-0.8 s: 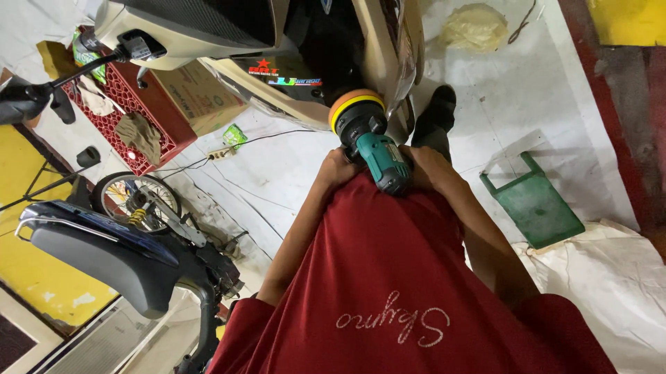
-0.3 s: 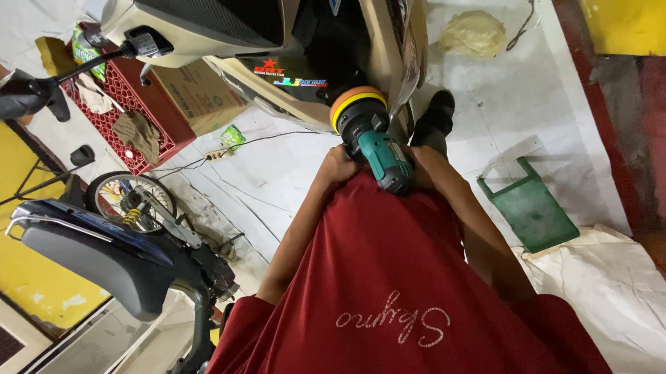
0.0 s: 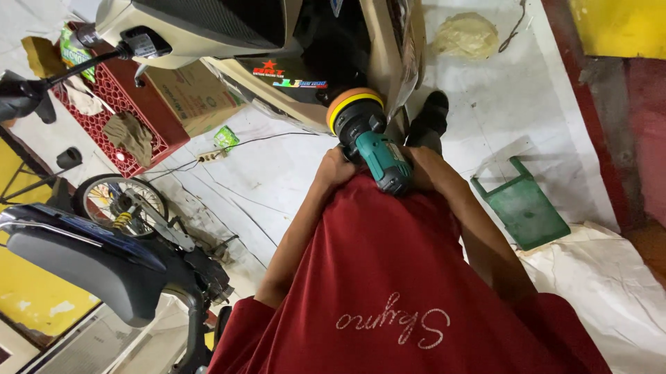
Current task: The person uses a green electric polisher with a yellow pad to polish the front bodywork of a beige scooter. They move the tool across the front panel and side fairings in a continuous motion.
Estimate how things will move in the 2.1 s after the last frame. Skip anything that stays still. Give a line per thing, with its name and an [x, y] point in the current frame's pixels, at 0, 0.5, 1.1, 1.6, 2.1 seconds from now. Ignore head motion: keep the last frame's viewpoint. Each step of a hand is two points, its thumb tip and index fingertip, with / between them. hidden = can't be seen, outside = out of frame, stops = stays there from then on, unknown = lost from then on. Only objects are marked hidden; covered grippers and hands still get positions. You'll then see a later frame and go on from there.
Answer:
green electric polisher with yellow pad: [368, 141] [375, 137] [396, 133] [394, 133] [384, 134]
right hand: [396, 173]/[392, 155] [394, 159]/[387, 140] [414, 159]/[414, 159] [414, 167]/[415, 161] [402, 174]/[399, 155]

